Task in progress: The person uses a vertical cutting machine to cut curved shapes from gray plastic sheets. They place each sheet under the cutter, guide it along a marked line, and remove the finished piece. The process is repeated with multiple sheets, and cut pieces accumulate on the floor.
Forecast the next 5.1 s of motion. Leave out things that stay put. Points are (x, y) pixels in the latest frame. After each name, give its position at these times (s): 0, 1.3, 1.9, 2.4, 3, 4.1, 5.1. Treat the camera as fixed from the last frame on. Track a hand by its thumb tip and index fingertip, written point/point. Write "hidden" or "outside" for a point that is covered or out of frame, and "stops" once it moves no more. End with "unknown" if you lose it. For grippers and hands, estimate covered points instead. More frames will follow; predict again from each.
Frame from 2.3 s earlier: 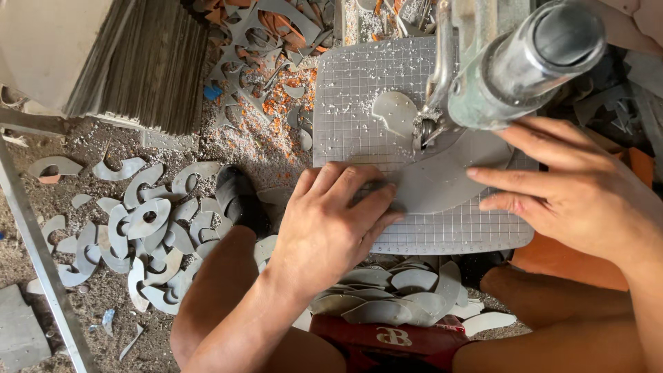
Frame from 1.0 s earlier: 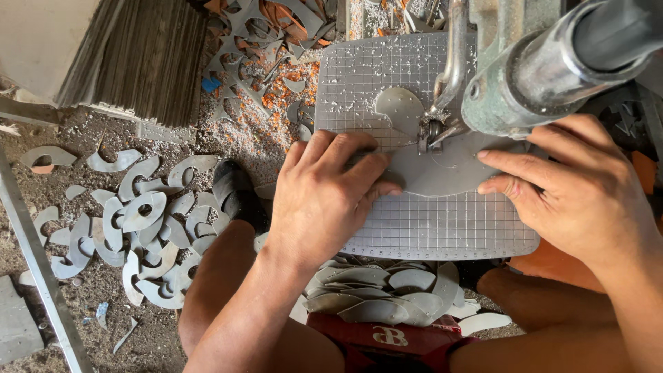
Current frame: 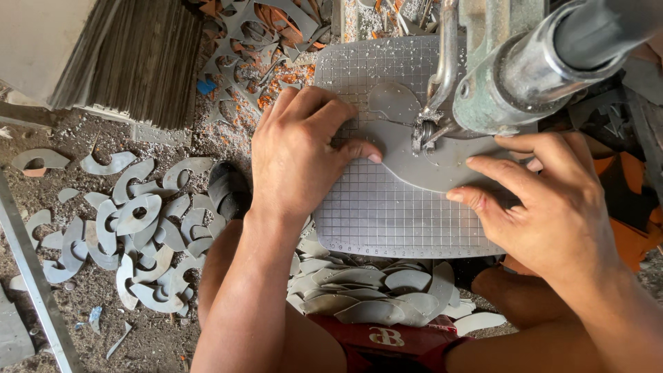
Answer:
curved gray plastic sheet: (430, 161) (430, 160) (424, 150) (427, 146) (422, 145) (423, 134) (415, 122)
small rounded gray plastic offcut: (394, 102) (405, 70) (413, 49) (417, 35) (417, 36) hidden hidden
left hand: (377, 157)/(348, 112) (420, 204)/(385, 144) (410, 177)/(383, 118) (395, 152)/(390, 94) (445, 207)/(399, 177) (427, 192)/(389, 152) (411, 170)/(396, 123)
right hand: (456, 199)/(473, 165) (486, 208)/(480, 183) (452, 223)/(460, 190) (421, 219)/(441, 189) (458, 195)/(455, 143) (443, 188)/(460, 139) (453, 162)/(460, 131)

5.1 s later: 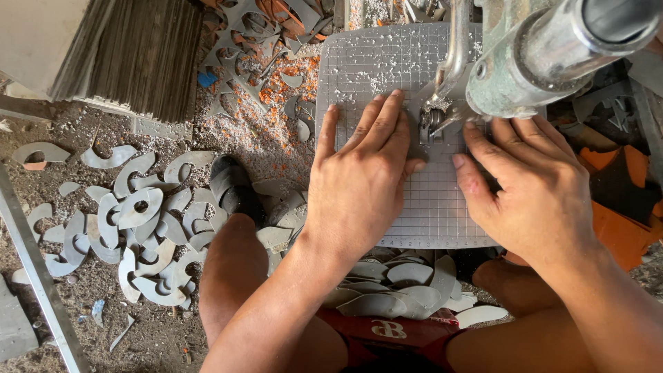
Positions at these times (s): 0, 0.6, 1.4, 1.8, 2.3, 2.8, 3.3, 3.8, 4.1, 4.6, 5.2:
curved gray plastic sheet: (427, 112) (427, 104) (429, 91) (422, 72) (298, 53) (123, 186) (113, 224) (100, 271) stops
curved gray plastic sheet: hidden hidden hidden hidden hidden hidden hidden (350, 289) (404, 206) (422, 174) (407, 143)
left hand: (418, 162)/(404, 115) (416, 150)/(406, 106) (418, 134)/(418, 100) (389, 95)/(404, 77) (265, 83)/(229, 44) (83, 214)/(81, 206) (124, 199)/(108, 202) (211, 179)/(200, 156) (317, 181)/(315, 157) (411, 216)/(396, 157) (373, 187)/(348, 120)
right hand: (461, 155)/(468, 124) (469, 152)/(472, 121) (465, 153)/(464, 118) (459, 147)/(465, 124) (527, 124)/(545, 118) (482, 176)/(489, 168) (407, 233)/(414, 221) (347, 325)/(336, 259) (395, 249)/(416, 146) (480, 206)/(470, 182) (437, 204)/(470, 148)

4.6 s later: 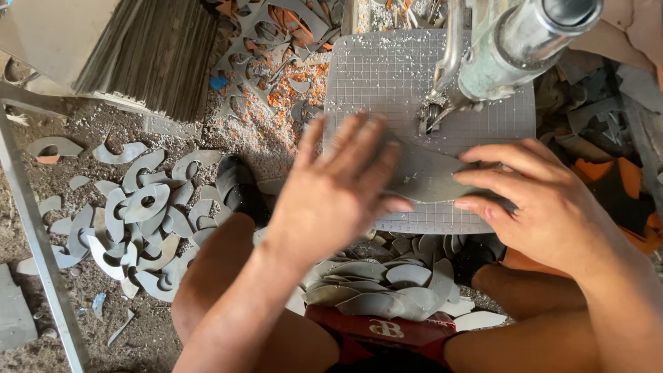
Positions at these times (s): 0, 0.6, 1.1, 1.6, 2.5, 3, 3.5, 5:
curved gray plastic sheet: (420, 173) (406, 144) (417, 192) (506, 186) (442, 175) (440, 158) (438, 155) (432, 140)
left hand: (408, 212)/(395, 155) (373, 184)/(351, 120) (379, 239)/(369, 185) (397, 211)/(398, 180) (409, 221)/(404, 179) (411, 190)/(407, 161) (404, 178)/(399, 151) (391, 135)/(367, 86)
right hand: (476, 206)/(466, 183) (434, 203)/(466, 149) (451, 235)/(477, 199) (427, 246)/(422, 218) (480, 210)/(478, 167) (504, 168)/(482, 129) (483, 178)/(485, 134) (450, 180)/(487, 149)

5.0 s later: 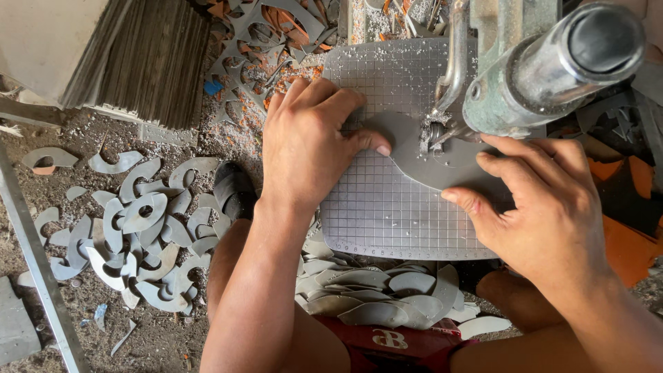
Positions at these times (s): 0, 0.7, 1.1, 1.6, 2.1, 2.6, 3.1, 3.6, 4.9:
curved gray plastic sheet: (430, 155) (436, 157) (436, 158) (434, 153) (435, 146) (435, 145) (431, 141) (428, 137) (426, 118)
left hand: (386, 149)/(360, 99) (425, 220)/(401, 168) (434, 214)/(396, 155) (433, 198)/(396, 136) (424, 183)/(397, 119) (411, 159)/(404, 103) (407, 141)/(398, 87) (438, 197)/(406, 161) (418, 169)/(407, 129)
right hand: (449, 196)/(488, 165) (505, 196)/(493, 174) (490, 212)/(486, 182) (466, 222)/(474, 189) (440, 219)/(465, 188) (424, 215)/(453, 187) (417, 213)/(448, 179) (454, 186)/(451, 146) (456, 168)/(458, 132)

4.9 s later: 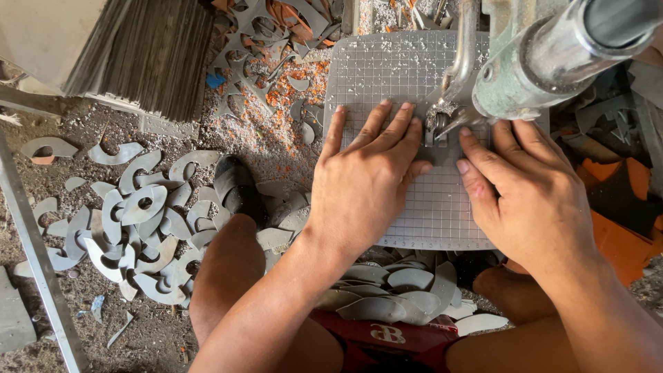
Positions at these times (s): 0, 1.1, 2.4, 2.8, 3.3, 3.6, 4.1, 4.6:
curved gray plastic sheet: (433, 116) (433, 104) (420, 65) (273, 78) (158, 280) stops
curved gray plastic sheet: hidden hidden hidden hidden hidden hidden (438, 241) (421, 192)
small gray plastic offcut: hidden hidden (471, 132) (600, 96) hidden hidden hidden hidden
left hand: (425, 165)/(415, 125) (425, 146)/(415, 106) (421, 109)/(394, 91) (238, 95)/(198, 61) (106, 223)/(86, 221) (136, 186)/(114, 180) (293, 177)/(289, 153) (373, 216)/(369, 180)
right hand: (463, 164)/(466, 129) (465, 158)/(474, 128) (457, 148)/(473, 142) (585, 118)/(606, 105) (374, 240)/(379, 227) (382, 248)/(375, 233) (496, 256)/(482, 243) (479, 226)/(459, 199)

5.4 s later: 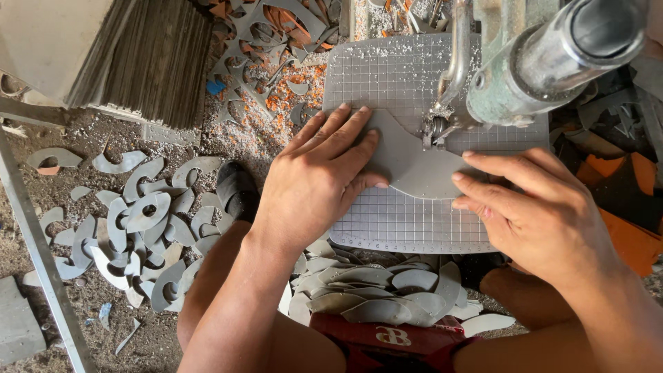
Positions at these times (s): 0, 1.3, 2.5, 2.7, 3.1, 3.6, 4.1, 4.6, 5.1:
curved gray plastic sheet: (423, 168) (427, 157) (428, 157) (414, 163) (416, 154) (424, 144) (426, 133) stops
left hand: (383, 185)/(372, 134) (403, 188)/(381, 148) (407, 201)/(398, 155) (375, 207)/(375, 171) (388, 207)/(381, 173) (414, 220)/(404, 185) (428, 213)/(415, 185) (450, 203)/(433, 179) (394, 182)/(401, 143)
right hand: (469, 202)/(458, 180) (483, 158)/(487, 130) (486, 118)/(496, 102) (446, 174)/(462, 145) (458, 159)/(459, 131) (467, 144)/(456, 130) (471, 126)/(459, 90) (458, 115)/(448, 84) (413, 204)/(449, 179)

